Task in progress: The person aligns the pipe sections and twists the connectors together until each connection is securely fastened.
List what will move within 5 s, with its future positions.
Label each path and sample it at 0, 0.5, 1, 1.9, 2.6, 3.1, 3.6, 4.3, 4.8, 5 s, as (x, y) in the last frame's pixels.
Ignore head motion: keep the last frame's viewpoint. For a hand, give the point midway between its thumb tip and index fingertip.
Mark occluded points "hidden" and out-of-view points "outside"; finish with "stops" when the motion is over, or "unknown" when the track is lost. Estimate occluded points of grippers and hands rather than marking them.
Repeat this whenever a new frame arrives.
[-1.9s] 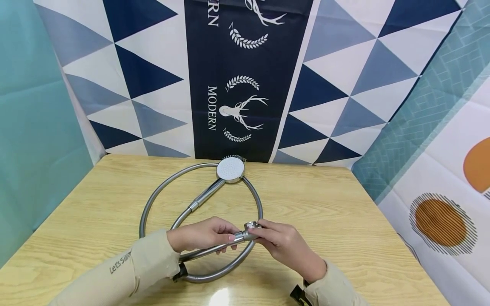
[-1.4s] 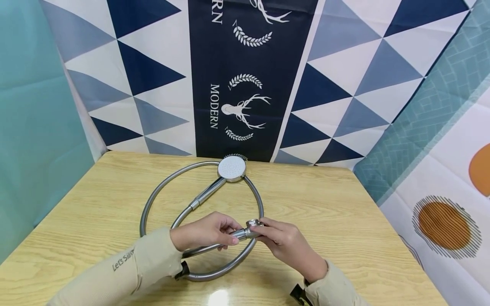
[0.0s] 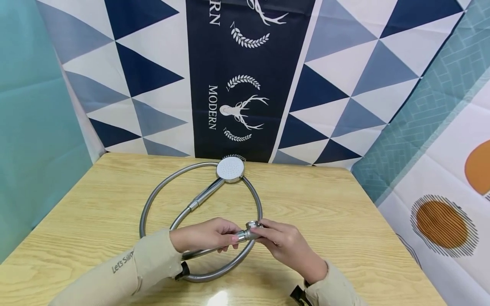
left hand: (248, 242) (246, 241) (246, 242) (246, 239) (245, 242) (246, 241) (246, 241) (246, 245) (244, 248) (242, 250)
right hand: (261, 233) (256, 235) (256, 236) (255, 236) (255, 235) (254, 236) (256, 236) (254, 237) (253, 238) (251, 240)

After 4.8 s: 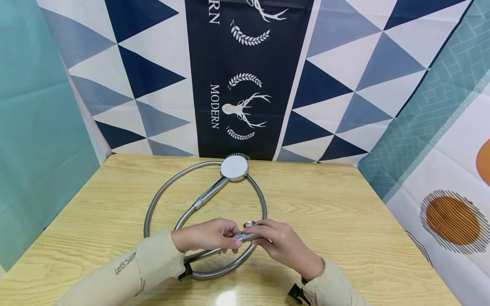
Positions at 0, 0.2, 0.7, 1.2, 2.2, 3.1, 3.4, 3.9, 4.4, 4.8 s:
left hand: (247, 246) (245, 248) (241, 245) (240, 243) (241, 242) (245, 237) (240, 239) (240, 239) (241, 241) (244, 241)

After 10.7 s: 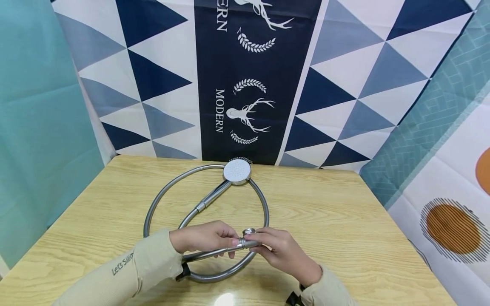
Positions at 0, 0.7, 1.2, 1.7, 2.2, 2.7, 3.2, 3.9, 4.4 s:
flexible metal shower hose: (237, 245) (237, 245) (237, 244) (236, 243) (239, 243) (244, 244) (256, 249) (267, 245) (266, 247)
chrome angle valve: (250, 238) (250, 239) (251, 238) (250, 238) (254, 239) (257, 238) (269, 242) (282, 235) (281, 237)
left hand: (247, 247) (248, 247) (244, 250) (244, 251) (249, 249) (254, 251) (257, 258) (237, 264) (238, 265)
right hand: (255, 244) (255, 245) (256, 244) (254, 244) (257, 242) (262, 233) (274, 236) (290, 231) (287, 236)

